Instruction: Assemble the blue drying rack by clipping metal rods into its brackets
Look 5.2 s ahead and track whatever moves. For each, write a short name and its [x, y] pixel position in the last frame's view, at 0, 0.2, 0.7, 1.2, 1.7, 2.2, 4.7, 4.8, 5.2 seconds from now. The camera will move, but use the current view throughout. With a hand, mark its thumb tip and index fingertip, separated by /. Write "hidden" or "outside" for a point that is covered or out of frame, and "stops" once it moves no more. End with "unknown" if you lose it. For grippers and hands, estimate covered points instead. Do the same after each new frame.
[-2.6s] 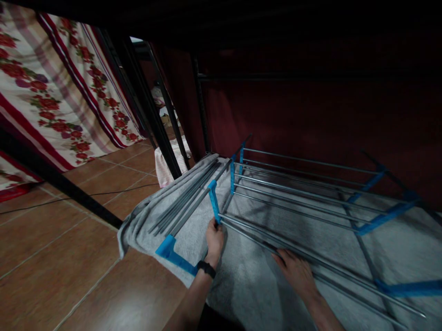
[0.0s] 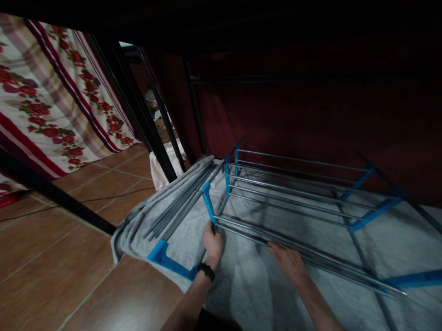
gray metal rod: [285, 250] [286, 249] [278, 245] [284, 247] [281, 244] [279, 245] [271, 240] [271, 238] [270, 243]
left hand: [216, 231]/[216, 220] [216, 235]/[212, 220] [267, 246]/[274, 240] [352, 285]/[365, 278] [383, 290]/[378, 282] [382, 284]/[372, 286] [371, 279]/[370, 285] [371, 278]/[371, 286] [359, 283]/[357, 263]
right hand: [272, 249]/[267, 246] [271, 248]/[267, 242] [299, 271]/[288, 248] [382, 316]/[382, 300] [384, 297]/[382, 282] unknown

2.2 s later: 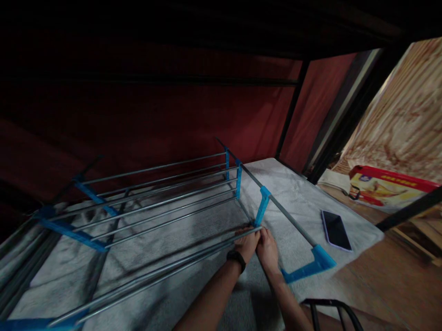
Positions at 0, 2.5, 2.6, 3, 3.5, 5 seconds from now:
left hand: [257, 231]/[256, 234] [254, 231]/[255, 236] [253, 231]/[255, 236] [249, 241]/[245, 226] [204, 311]/[212, 293] outside/[80, 329]

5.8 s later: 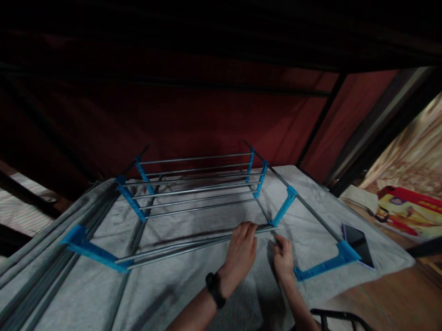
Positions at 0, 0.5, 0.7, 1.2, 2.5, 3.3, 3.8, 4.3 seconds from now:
left hand: [253, 239]/[258, 227] [278, 227]/[275, 222] [279, 222]/[274, 223] [276, 221]/[274, 223] [277, 221]/[275, 220] [247, 237]/[251, 230] [135, 278]/[123, 268] [128, 286]/[123, 264]

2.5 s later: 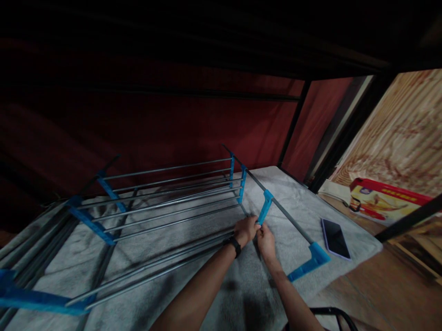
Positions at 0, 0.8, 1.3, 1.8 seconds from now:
left hand: [260, 226]/[259, 224] [229, 249]/[233, 240] [98, 319]/[82, 309] outside/[82, 305]
right hand: [259, 230]/[255, 225] [258, 239]/[254, 226] [259, 238]/[258, 227] [260, 233]/[261, 225]

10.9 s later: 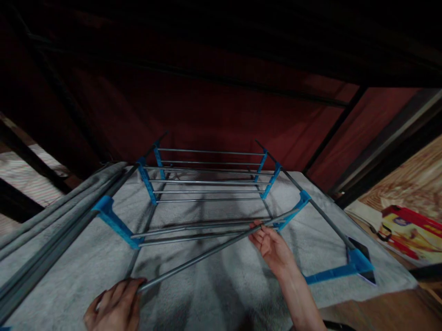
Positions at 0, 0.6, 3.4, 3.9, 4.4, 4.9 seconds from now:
gray metal rod: [218, 248] [217, 235] hidden hidden hidden hidden
gray metal rod: hidden hidden [55, 236] [141, 240] [248, 245] [224, 237]
right hand: [262, 227]/[258, 225] [239, 227]/[239, 225] unknown

